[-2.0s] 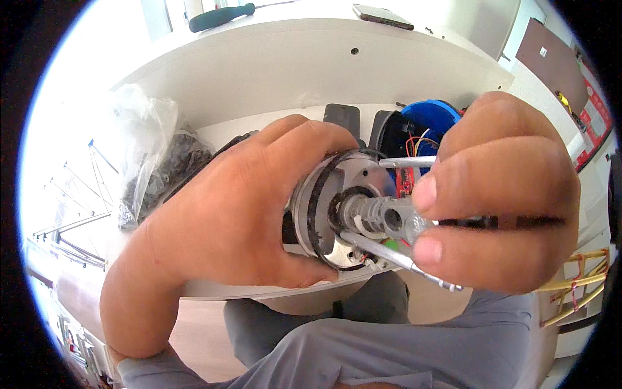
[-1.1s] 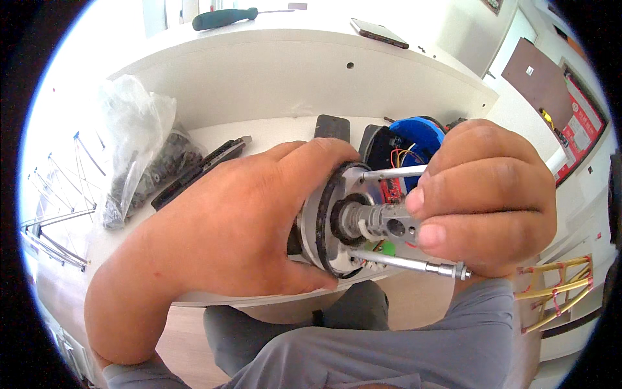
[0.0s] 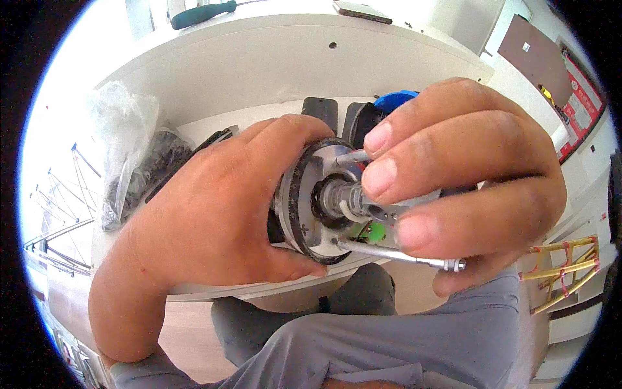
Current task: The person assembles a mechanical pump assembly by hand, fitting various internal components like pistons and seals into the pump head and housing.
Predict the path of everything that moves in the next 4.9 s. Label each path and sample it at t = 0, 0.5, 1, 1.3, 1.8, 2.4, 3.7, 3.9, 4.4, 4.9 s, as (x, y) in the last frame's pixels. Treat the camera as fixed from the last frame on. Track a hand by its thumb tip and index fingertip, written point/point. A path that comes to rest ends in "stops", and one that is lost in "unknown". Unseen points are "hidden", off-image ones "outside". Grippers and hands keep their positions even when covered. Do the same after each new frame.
metal pump assembly with rods and round black base: (338, 200) (330, 197) (320, 202) (314, 216) (328, 196) (329, 202) (311, 206) (315, 205) (311, 205) (301, 200)
left hand: (303, 259)/(323, 138) (302, 264)/(317, 133) (297, 272)/(316, 132) (306, 253)/(322, 130) (308, 269)/(331, 137) (300, 233)/(309, 140) (297, 263)/(334, 147) (304, 264)/(332, 143) (293, 258)/(320, 145) (296, 253)/(317, 139)
right hand: (440, 277)/(410, 226) (420, 286)/(382, 223) (403, 272)/(375, 215) (403, 250)/(382, 187) (392, 269)/(379, 227) (399, 249)/(392, 209) (383, 250)/(397, 192) (384, 251)/(400, 190) (382, 258)/(399, 190) (383, 269)/(395, 190)

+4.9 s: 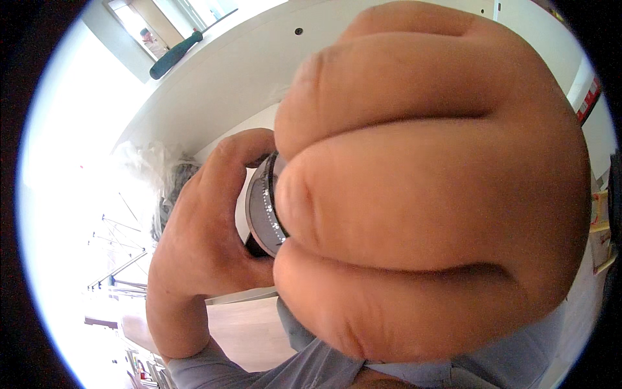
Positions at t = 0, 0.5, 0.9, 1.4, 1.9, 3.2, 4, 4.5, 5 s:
metal pump assembly with rods and round black base: (265, 206) (296, 202) (289, 204) (277, 210) (269, 202) (306, 189) (309, 187) (307, 184) (303, 179)
left hand: (298, 249)/(278, 141) (310, 257)/(283, 138) (315, 263)/(288, 138) (300, 267)/(278, 143) (309, 260)/(282, 140) (304, 252)/(278, 130) (303, 254)/(274, 133) (302, 250)/(276, 138) (309, 243)/(281, 151)
right hand: (359, 265)/(339, 181) (361, 259)/(301, 166) (364, 269)/(302, 170) (366, 267)/(359, 159) (371, 271)/(347, 141) (354, 243)/(282, 109) (359, 243)/(300, 104) (362, 226)/(309, 101) (341, 196)/(308, 163)

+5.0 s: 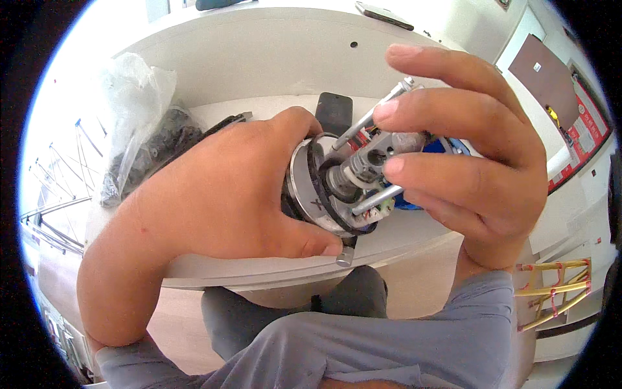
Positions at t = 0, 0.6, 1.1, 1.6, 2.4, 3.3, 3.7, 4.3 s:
metal pump assembly with rods and round black base: (352, 175) (354, 164) (363, 158) (357, 162) (363, 152) (353, 155) (345, 169) (346, 174)
left hand: (314, 242)/(310, 142) (323, 227)/(302, 155) (342, 223)/(306, 161) (335, 231)/(314, 139) (330, 236)/(320, 135) (331, 209)/(304, 133) (312, 223)/(300, 137) (322, 218)/(312, 130)
right hand: (408, 199)/(401, 162) (408, 163)/(401, 126) (414, 150)/(411, 120) (416, 150)/(413, 115) (420, 130)/(418, 103) (409, 144)/(416, 117) (401, 162)/(411, 141) (397, 171)/(406, 149)

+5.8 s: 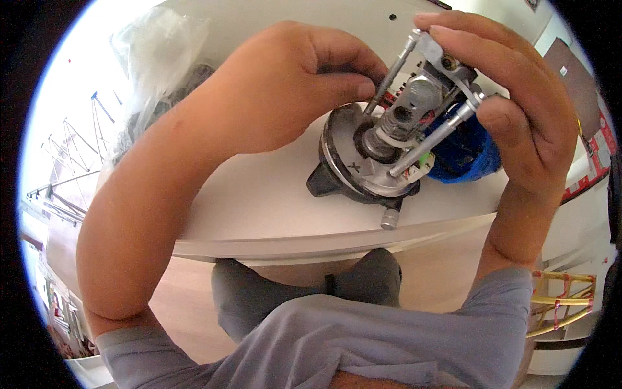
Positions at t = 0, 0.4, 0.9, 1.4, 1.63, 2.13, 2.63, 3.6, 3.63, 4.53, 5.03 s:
metal pump assembly with rods and round black base: (389, 136) (386, 137) (384, 137) (369, 148) (370, 169) (370, 190) (377, 194) (379, 135) (378, 131) (390, 152) (381, 146)
left hand: (354, 90)/(366, 81) (359, 96)/(371, 86) (344, 106)/(366, 81) (336, 105)/(355, 79) (326, 136)/(348, 48) (355, 203)/(346, 58) (372, 209)/(353, 58) (333, 81)/(337, 73) (334, 80)/(335, 76) (368, 88)/(366, 80) (349, 89)/(362, 72)
right hand: (486, 122)/(441, 36) (481, 140)/(437, 42) (437, 125)/(407, 34) (411, 123)/(413, 43) (409, 142)/(412, 64) (386, 156)/(394, 83) (384, 157)/(393, 85) (428, 128)/(423, 40) (431, 126)/(424, 39) (453, 147)/(449, 67) (433, 144)/(419, 63)

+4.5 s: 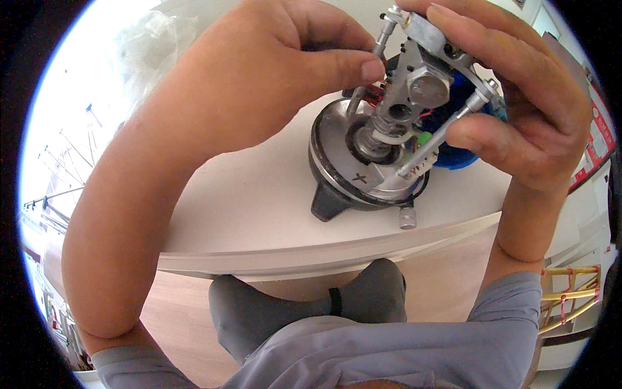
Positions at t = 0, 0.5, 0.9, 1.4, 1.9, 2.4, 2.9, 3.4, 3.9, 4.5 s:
metal pump assembly with rods and round black base: (382, 136) (371, 130) (355, 152) (377, 145) (373, 128) (373, 144) (367, 147) (376, 130) (370, 129) (375, 106)
left hand: (352, 71)/(351, 66) (333, 74)/(346, 58) (307, 74)/outside (347, 151)/outside (350, 135)/(348, 1) (351, 151)/(349, 21) (346, 155)/(349, 28) (354, 136)/(349, 7) (350, 145)/(347, 11) (346, 135)/(346, 1)
right hand: (451, 125)/(435, 34) (429, 121)/(402, 28) (398, 127)/(362, 30) (403, 114)/(365, 17) (409, 100)/(361, 4) (406, 110)/(356, 26) (402, 111)/(350, 35) (420, 94)/(361, 16) (436, 82)/(377, 5) (460, 64)/outside

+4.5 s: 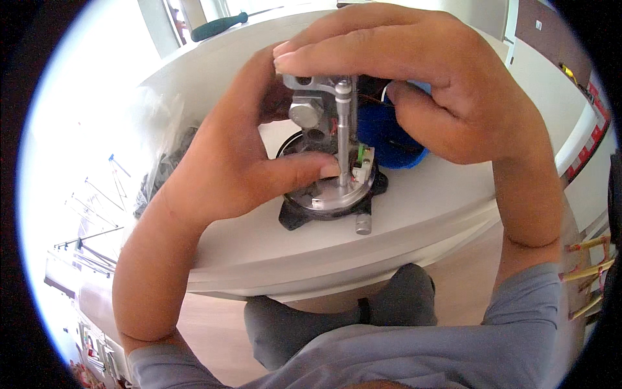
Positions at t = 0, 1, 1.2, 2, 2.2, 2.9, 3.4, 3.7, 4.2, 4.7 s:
metal pump assembly with rods and round black base: (326, 151) (313, 158) (325, 158) (320, 159) (319, 158) (316, 160) (310, 162) (314, 160) (310, 154) (295, 158)
blue and black plastic housing: (391, 131) (391, 131) (391, 131) (391, 131) (391, 131) (391, 131) (391, 131) (391, 131) (397, 114) (404, 119)
left hand: (320, 173)/(293, 52) (240, 86)/(285, 52) (267, 86)/(291, 54) (266, 89)/(287, 57) (272, 91)/(288, 59) (278, 111)/(290, 61) (275, 100)/(284, 68) (271, 101)/(283, 68) (241, 95)/(262, 61) (243, 91)/(256, 57)
right hand: (395, 87)/(294, 64) (389, 66)/(320, 55) (379, 76)/(325, 30) (380, 75)/(327, 41) (372, 73)/(328, 33) (365, 97)/(348, 63) (356, 107)/(334, 65) (360, 103)/(336, 65) (459, 175)/(363, 34) (472, 193)/(374, 58)

